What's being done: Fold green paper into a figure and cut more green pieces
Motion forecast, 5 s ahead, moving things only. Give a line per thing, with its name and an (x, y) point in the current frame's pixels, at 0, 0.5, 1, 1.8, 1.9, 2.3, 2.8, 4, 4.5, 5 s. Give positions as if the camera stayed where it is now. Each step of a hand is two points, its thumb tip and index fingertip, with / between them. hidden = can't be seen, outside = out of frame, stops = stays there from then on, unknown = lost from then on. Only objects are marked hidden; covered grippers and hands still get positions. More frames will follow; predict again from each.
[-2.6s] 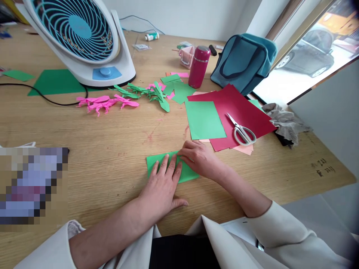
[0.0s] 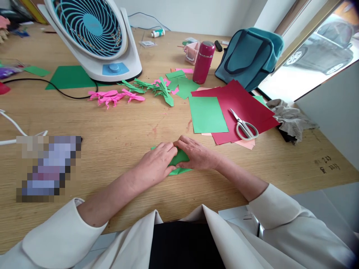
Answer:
green paper sheet: (176, 160) (175, 161) (175, 160) (175, 160) (175, 160) (175, 161) (174, 159) (164, 150) (155, 144) (144, 140)
left hand: (173, 165)/(174, 160) (173, 168)/(175, 163) (159, 173)/(173, 159) (167, 175)/(174, 159) (164, 175)/(174, 159) (152, 178)/(176, 159) (179, 189)/(177, 158) (179, 182)/(179, 155) (166, 172)/(168, 148) (169, 166)/(170, 144)
right hand: (176, 168)/(173, 151) (177, 170)/(172, 151) (184, 174)/(172, 151) (186, 173)/(170, 149) (189, 172)/(169, 149) (200, 171)/(173, 154) (181, 196)/(174, 167) unknown

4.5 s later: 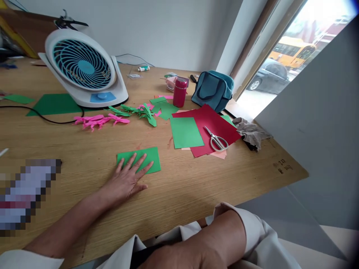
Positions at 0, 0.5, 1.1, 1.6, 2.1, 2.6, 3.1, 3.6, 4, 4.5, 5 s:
green paper sheet: (139, 162) (128, 159) (123, 158) stops
green paper sheet: (186, 132) (186, 132) (184, 133) (182, 134) (181, 134) (179, 136) (178, 138) stops
left hand: (149, 188)/(151, 165) (151, 182)/(153, 161) (160, 175)/(163, 158) (166, 157)/(171, 146) (174, 151)/(176, 140) (171, 153)/(173, 140) (171, 159)/(173, 144) (158, 155)/(168, 139) (159, 154)/(169, 144) (168, 159)/(172, 148) (171, 161)/(173, 149)

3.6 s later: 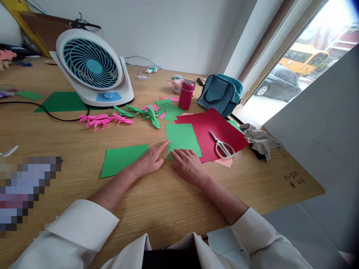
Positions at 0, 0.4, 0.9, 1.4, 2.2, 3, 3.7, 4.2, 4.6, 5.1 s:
green paper sheet: (183, 141) (183, 141) (183, 143) (184, 143) (170, 165) (161, 151) (161, 151) (161, 157) (159, 169) (161, 170)
left hand: (160, 158)/(172, 142) (161, 157)/(172, 147) (170, 163)/(175, 151) (173, 166)/(176, 153) (153, 170)/(160, 166) (148, 164)/(137, 173) (144, 162)/(146, 159) (146, 164)/(147, 159) (148, 164)/(143, 169) (147, 165)/(143, 164)
right hand: (174, 163)/(170, 154) (172, 158)/(170, 155) (200, 147)/(200, 141) (199, 147)/(201, 143) (190, 175)/(183, 171) (175, 162)/(175, 158) (170, 171)/(172, 168) (171, 166)/(174, 171) (171, 163)/(171, 167) (174, 161)/(176, 163)

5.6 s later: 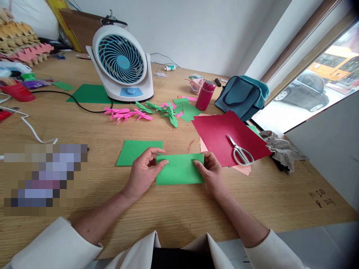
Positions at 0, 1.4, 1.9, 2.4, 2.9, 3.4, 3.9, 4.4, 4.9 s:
green paper sheet: (180, 169) (181, 170) (181, 171) (180, 175) (178, 178) (178, 178) (175, 187) stops
left hand: (167, 161)/(164, 155) (167, 161)/(164, 149) (167, 161)/(165, 150) (170, 164)/(168, 165) (170, 165)/(167, 170) (170, 165)/(167, 170) (170, 172)/(166, 176) (168, 173)/(166, 176) (168, 172)/(175, 170)
right hand: (196, 162)/(200, 159) (201, 158)/(203, 167) (201, 158)/(202, 168) (198, 159)/(199, 168) (196, 161)/(198, 170) (194, 161)/(196, 168) (189, 171)/(191, 174) (189, 174)/(190, 176) (189, 173)/(188, 172)

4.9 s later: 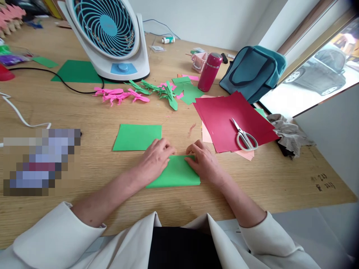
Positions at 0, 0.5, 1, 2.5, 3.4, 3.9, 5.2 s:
left hand: (167, 157)/(174, 155) (174, 168)/(180, 167) (185, 208)/(184, 169) (186, 222)/(181, 178) (189, 223)/(189, 180) (198, 220)/(201, 182) (162, 202)/(166, 183)
right hand: (189, 158)/(188, 157) (188, 158)/(186, 161) (186, 158)/(186, 161) (172, 158)/(172, 157) (172, 157)/(172, 157) (171, 157)/(171, 156) (194, 194)/(189, 175)

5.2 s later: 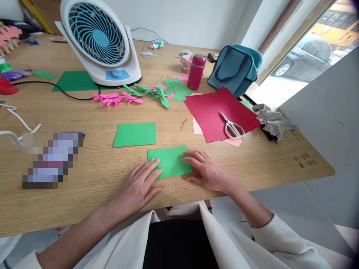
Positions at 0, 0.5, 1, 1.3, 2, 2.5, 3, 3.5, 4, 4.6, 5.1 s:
green paper sheet: (169, 162) (170, 156) (159, 125) (162, 141) (162, 140) (162, 140) (165, 137) (160, 140) (166, 135) (166, 144) (169, 149)
left hand: (160, 188)/(163, 171) (161, 165)/(167, 164) (133, 112)/(148, 120) (160, 137)/(157, 135) (161, 141)/(160, 144) (160, 141)/(160, 140) (159, 141)/(157, 140) (152, 137)/(154, 140) (145, 129)/(147, 120) (168, 146)/(168, 143) (169, 150)/(171, 148)
right hand: (187, 178)/(182, 162) (186, 166)/(181, 165) (177, 123)/(179, 134) (170, 135)/(170, 141) (171, 137)/(166, 139) (172, 136)/(167, 135) (177, 133)/(172, 132) (182, 125)/(167, 132) (174, 134)/(172, 137) (176, 131)/(173, 140) (183, 126)/(179, 128)

